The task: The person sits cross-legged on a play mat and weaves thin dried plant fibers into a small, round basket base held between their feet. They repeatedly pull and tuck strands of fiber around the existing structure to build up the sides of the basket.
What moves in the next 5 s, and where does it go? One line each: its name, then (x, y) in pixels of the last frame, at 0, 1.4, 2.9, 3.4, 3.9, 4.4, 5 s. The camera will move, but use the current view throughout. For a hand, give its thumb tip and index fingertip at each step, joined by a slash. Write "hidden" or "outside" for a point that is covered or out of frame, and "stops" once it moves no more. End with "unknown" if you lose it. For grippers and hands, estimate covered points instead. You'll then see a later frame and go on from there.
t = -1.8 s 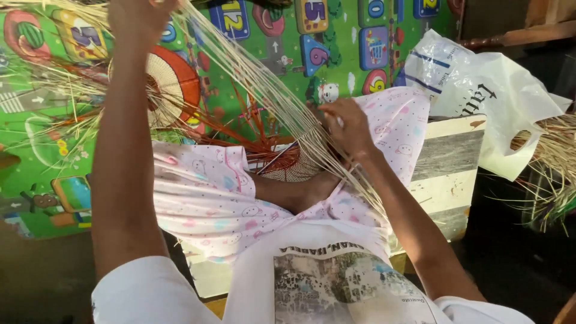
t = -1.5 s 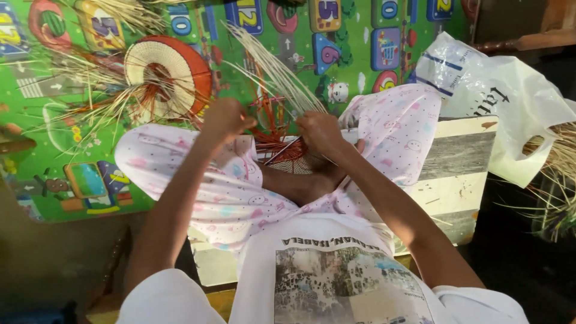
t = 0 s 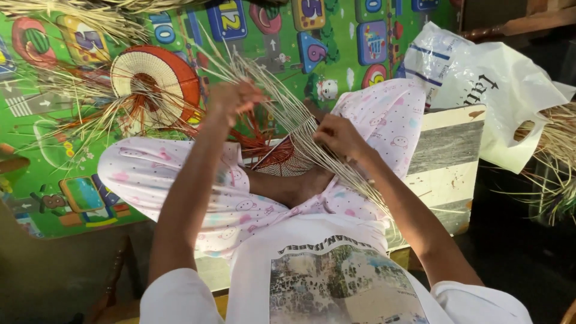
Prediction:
partly woven basket with long pale fibers: (290, 153) (295, 146) (300, 144) (298, 144) (297, 145) (297, 147) (295, 156)
left hand: (237, 76)/(252, 86) (296, 100)/(292, 103) (309, 109)/(299, 110) (311, 103)/(298, 107) (304, 109)/(301, 105) (297, 112)/(291, 106) (281, 143)/(282, 148)
right hand: (315, 134)/(318, 134) (308, 104)/(307, 109) (314, 107)/(313, 109) (327, 67)/(327, 69) (315, 94)/(310, 101) (310, 101)/(308, 106) (305, 110)/(305, 108)

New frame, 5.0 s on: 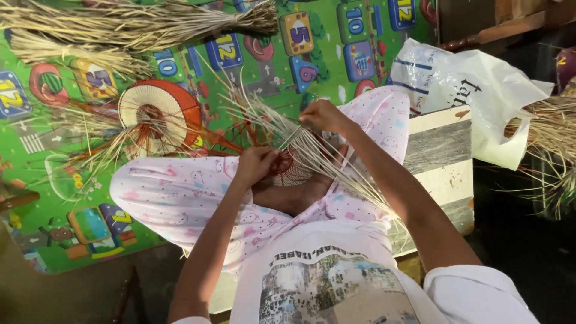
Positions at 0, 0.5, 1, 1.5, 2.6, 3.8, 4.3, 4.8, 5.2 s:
partly woven basket with long pale fibers: (293, 160) (280, 171) (285, 169) (291, 166) (293, 181) (298, 169) (295, 154) (297, 156) (288, 163)
left hand: (280, 148)/(281, 153) (254, 149)/(259, 161) (277, 154)/(274, 152) (276, 163)/(278, 159) (255, 186)/(247, 182) (221, 272)/(210, 279) (280, 139)/(277, 142) (284, 145)/(284, 141) (284, 143)/(285, 140)
right hand: (300, 117)/(300, 116) (276, 146)/(272, 145) (282, 149)/(279, 151) (282, 140)/(285, 138) (283, 193)/(280, 189) (286, 146)/(275, 142) (309, 125)/(308, 125) (331, 47)/(298, 64) (293, 148)/(292, 133)

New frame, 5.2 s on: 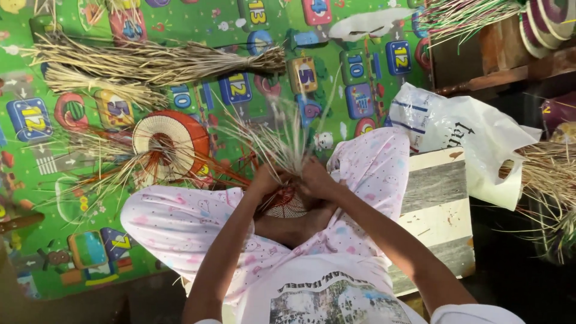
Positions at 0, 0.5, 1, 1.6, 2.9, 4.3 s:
left hand: (285, 177)/(286, 174) (284, 175)/(284, 173) (290, 178)/(285, 177) (294, 181)/(290, 180) (289, 173)/(289, 170) (294, 168)/(286, 167)
right hand: (294, 182)/(293, 168) (294, 181)/(294, 175) (295, 170)/(295, 158) (294, 174)/(299, 167) (292, 172)/(298, 167) (298, 165)/(301, 160)

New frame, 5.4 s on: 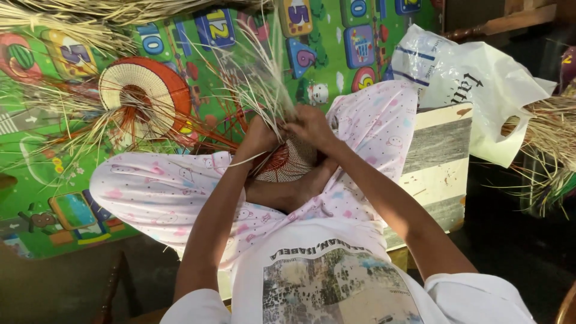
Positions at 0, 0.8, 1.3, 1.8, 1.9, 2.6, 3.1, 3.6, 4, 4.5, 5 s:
right hand: (283, 123)/(289, 117) (294, 126)/(303, 121) (294, 130)/(300, 130) (291, 127)/(301, 127) (295, 125)/(299, 125) (298, 122)/(298, 121) (298, 126)/(298, 116) (294, 123)/(300, 119) (291, 107)/(293, 106) (295, 116)/(298, 113) (297, 114)/(299, 111)

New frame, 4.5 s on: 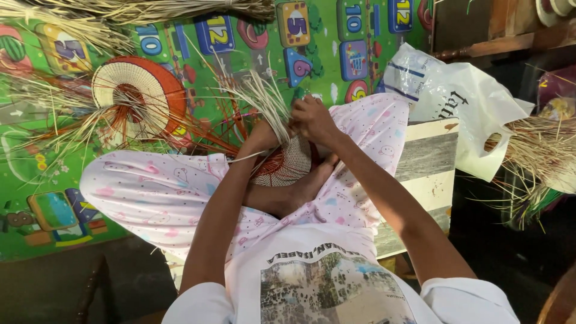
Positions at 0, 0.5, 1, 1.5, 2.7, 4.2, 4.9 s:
left hand: (298, 126)/(285, 116) (299, 125)/(285, 116) (296, 125)/(282, 116) (294, 125)/(280, 119) (239, 79)/(235, 87) (292, 119)/(293, 99) (297, 129)/(300, 123)
right hand: (290, 122)/(293, 119) (292, 121)/(294, 117) (291, 118)/(291, 120) (292, 130)/(292, 125) (268, 100)/(274, 98) (332, 83)/(330, 85) (293, 111)/(292, 116)

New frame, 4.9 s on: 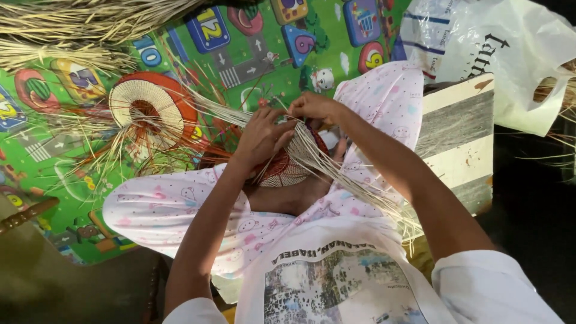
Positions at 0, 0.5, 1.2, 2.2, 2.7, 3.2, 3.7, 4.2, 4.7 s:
partly woven basket with long pale fibers: (288, 160) (290, 161) (288, 160) (290, 166) (292, 166) (288, 180) (286, 184) (270, 184) (267, 179)
left hand: (293, 134)/(297, 126) (289, 121)/(283, 121) (283, 116)/(276, 121) (289, 118)/(290, 129) (271, 171)/(270, 176) (249, 185)/(249, 184) (151, 245)/(156, 237) (227, 284)/(220, 281) (271, 151)/(271, 148)
right hand: (288, 113)/(289, 117) (286, 109)/(286, 119) (280, 97)/(282, 103) (271, 105)/(266, 109) (294, 122)/(294, 120) (275, 195)/(269, 187) (279, 198)/(270, 189) (281, 168)/(263, 162) (277, 170)/(268, 166)

